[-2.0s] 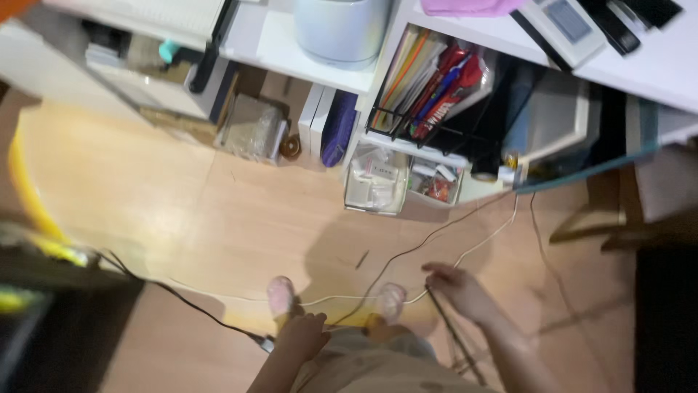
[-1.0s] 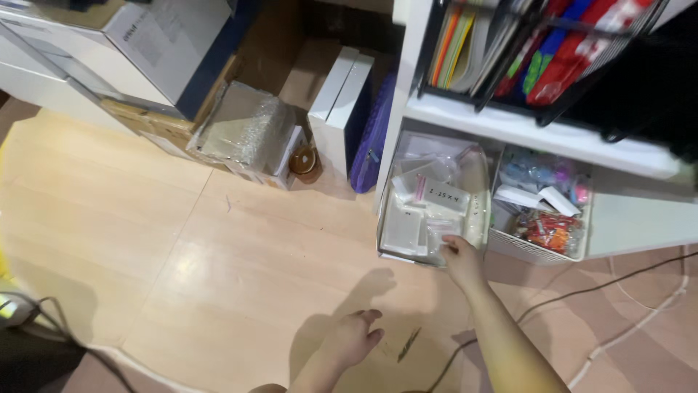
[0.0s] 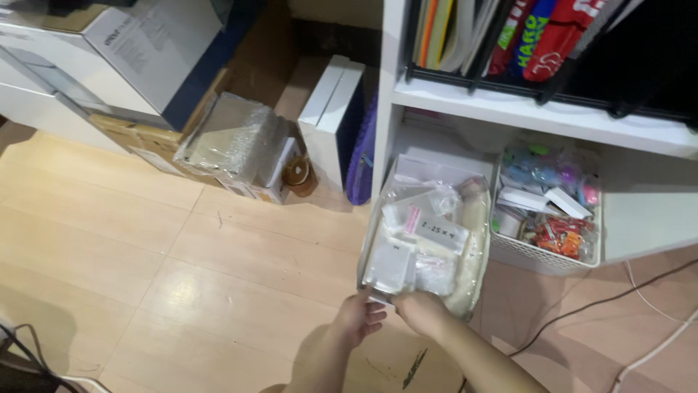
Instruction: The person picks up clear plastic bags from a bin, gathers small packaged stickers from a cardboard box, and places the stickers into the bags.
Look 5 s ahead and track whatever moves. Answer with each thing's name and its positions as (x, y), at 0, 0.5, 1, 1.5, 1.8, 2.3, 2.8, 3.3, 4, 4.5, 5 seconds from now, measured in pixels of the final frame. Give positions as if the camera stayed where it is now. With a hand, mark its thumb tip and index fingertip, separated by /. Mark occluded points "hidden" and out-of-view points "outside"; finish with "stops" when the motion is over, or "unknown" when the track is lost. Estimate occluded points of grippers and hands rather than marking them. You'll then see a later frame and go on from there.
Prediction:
white bin of clear plastic bags: (425, 240) (422, 250) (426, 257) stops
pack of small bags labelled 2.25 x 4: (438, 230) (413, 283) (415, 295) (421, 297) (425, 293) (422, 296) (422, 304) hidden hidden hidden hidden
left hand: (372, 289)/(382, 301) (366, 307)/(364, 295) (368, 293)/(357, 299) (397, 314)/(397, 317) (406, 304)/(406, 297) (400, 308)/(401, 304) (408, 300)/(409, 296) (407, 316)/(411, 281) (404, 319)/(411, 284) (400, 317)/(408, 281) (397, 314)/(405, 283)
right hand: (403, 316)/(396, 315) (428, 298)/(419, 281) (440, 272)/(439, 264) (446, 236)/(446, 203) (434, 237)/(423, 250) (445, 220)/(455, 219) (426, 276)/(425, 274) (430, 281)/(431, 281) (470, 238)/(466, 219) (458, 241)/(454, 223) (459, 232)/(462, 232)

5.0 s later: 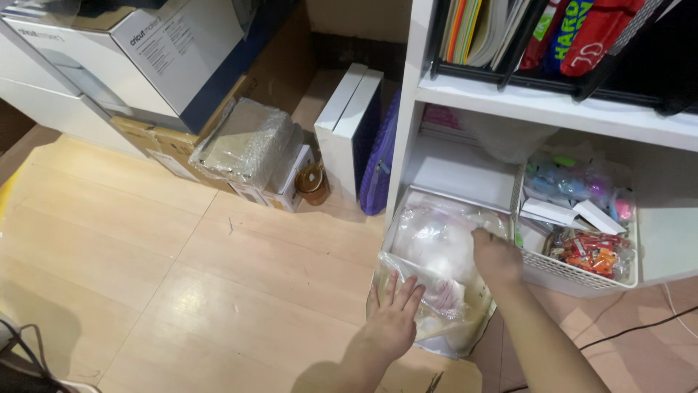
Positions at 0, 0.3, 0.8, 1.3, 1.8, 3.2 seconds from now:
large clear plastic bag: (438, 238) (439, 235) (440, 236) (440, 239) (437, 228) (354, 221)
left hand: (411, 327)/(421, 293) (414, 333)/(422, 294) (410, 335)/(420, 296) (408, 334)/(419, 296) (408, 332)/(419, 294) (367, 246)/(355, 246)
right hand: (478, 242)/(482, 243) (476, 234)/(469, 219) (469, 252)/(472, 237) (469, 250)/(470, 254) (475, 231)/(482, 222) (427, 368)/(418, 353)

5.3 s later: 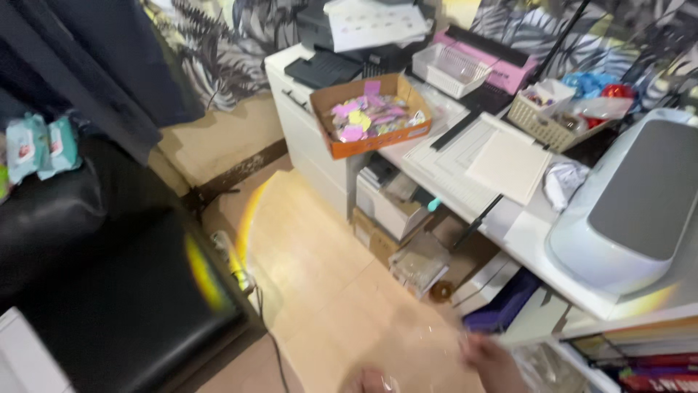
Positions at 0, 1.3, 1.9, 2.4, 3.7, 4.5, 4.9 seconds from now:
large clear plastic bag: (425, 351) (314, 118) (313, 52) (327, 101) hidden hidden hidden
pink-topped sticker pack with rainbow-haired girl: hidden hidden hidden hidden (372, 85) (368, 108) (372, 107)
left hand: (370, 377)/(379, 380) (284, 131)/(292, 129) (313, 85)/(314, 88) (329, 128)/(329, 126) (348, 105)/(351, 103) (361, 98)/(362, 95) (350, 105)/(350, 105)
right hand: (458, 344)/(460, 341) (357, 145)/(350, 140) (360, 78)/(359, 83) (365, 106)/(368, 93) (385, 86)/(383, 78) (374, 115)/(374, 112) (377, 113)/(372, 112)

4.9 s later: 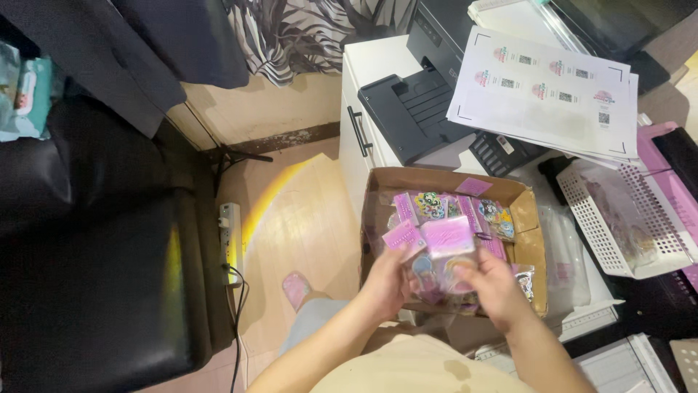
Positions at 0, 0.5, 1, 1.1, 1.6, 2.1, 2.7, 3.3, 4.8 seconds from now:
large clear plastic bag: hidden hidden hidden hidden hidden hidden (449, 182) (455, 200) (468, 228)
pink-topped sticker pack with rainbow-haired girl: (453, 253) (479, 261) (459, 266) (462, 261) (474, 259) (563, 276) (490, 272) (478, 276) (443, 225)
pink-topped sticker pack with cartoon girl: (412, 253) (439, 260) (435, 252) (432, 246) (457, 260) (436, 253) hidden hidden hidden
left hand: (415, 254)/(419, 237) (442, 263)/(444, 250) (446, 260)/(455, 266) (441, 252)/(453, 256) (461, 277)/(456, 230) (420, 286)/(435, 283) (447, 211)/(460, 196) (455, 264)/(456, 252) (521, 330)/(509, 300)
right hand: (455, 275)/(450, 260) (480, 276)/(474, 261) (466, 277)/(452, 270) (472, 276)/(463, 280) (478, 264)/(474, 246) (563, 283)/(566, 265) (494, 273)/(476, 252) (481, 279)/(480, 264) (458, 243)/(451, 223)

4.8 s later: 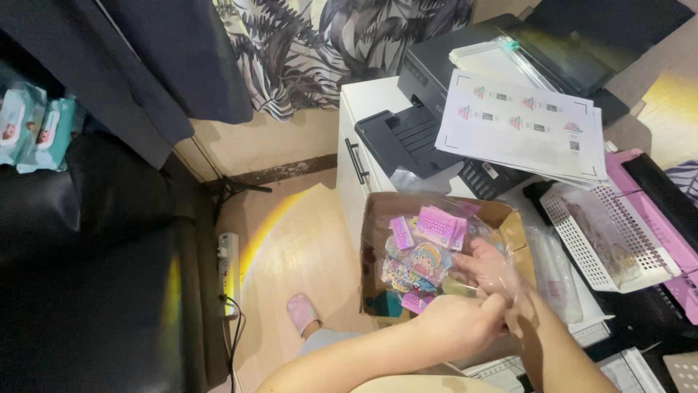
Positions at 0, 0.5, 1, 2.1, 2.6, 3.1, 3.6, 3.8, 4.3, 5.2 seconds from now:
large clear plastic bag: (458, 246) (453, 258) (477, 273) (429, 278) (397, 267) (406, 263) (412, 264) (409, 264) (398, 277) (403, 161)
pink-topped sticker pack with rainbow-haired girl: (435, 245) (459, 253) (463, 283) (406, 244) (360, 234) (368, 231) (370, 222) (370, 221) (357, 241) (371, 134)
left hand: (511, 339)/(498, 311) (391, 237)/(372, 216) (433, 244)/(432, 226) (319, 224)/(369, 213) (327, 242)/(375, 230) (346, 232)/(391, 224) (353, 217)/(390, 219) (341, 219)/(389, 220) (338, 237)/(374, 228) (357, 147)/(360, 139)
right hand: (450, 261)/(442, 243) (471, 270)/(470, 258) (483, 294)/(474, 284) (413, 265)/(408, 251) (381, 277)/(386, 267) (394, 272)/(385, 269) (389, 269)/(381, 256) (388, 268)/(383, 248) (389, 290)/(378, 260) (438, 291)/(441, 270)

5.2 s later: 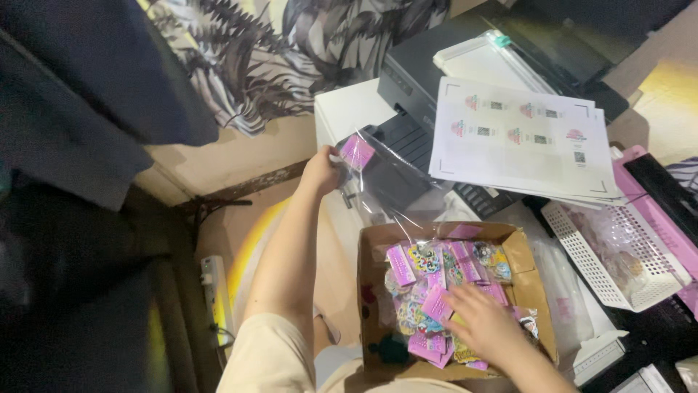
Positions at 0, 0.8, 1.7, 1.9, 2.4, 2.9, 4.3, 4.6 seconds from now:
pink-topped sticker pack with rainbow-haired girl: (351, 159) (367, 157) stops
pink-topped sticker pack with blue figure: (435, 309) (434, 296) (375, 319) (389, 316) (405, 314) (409, 316) (336, 305) (344, 318)
bunch of white-backed sticker packs: hidden hidden (445, 284) (465, 289) (478, 299) (488, 289) hidden hidden
left hand: (337, 174)/(339, 163) (408, 299)/(409, 278) (372, 325)/(371, 289) (391, 322)/(390, 298) (388, 304)/(406, 309) (384, 300)/(410, 306) (302, 305)/(329, 292) (306, 315)/(341, 306)
right hand: (442, 329)/(442, 300) (448, 310)/(440, 304) (470, 298)/(467, 293) (498, 293)/(493, 283) (510, 299)/(499, 280) (512, 303)/(506, 289) (420, 331)/(416, 311) (401, 318)/(394, 299)

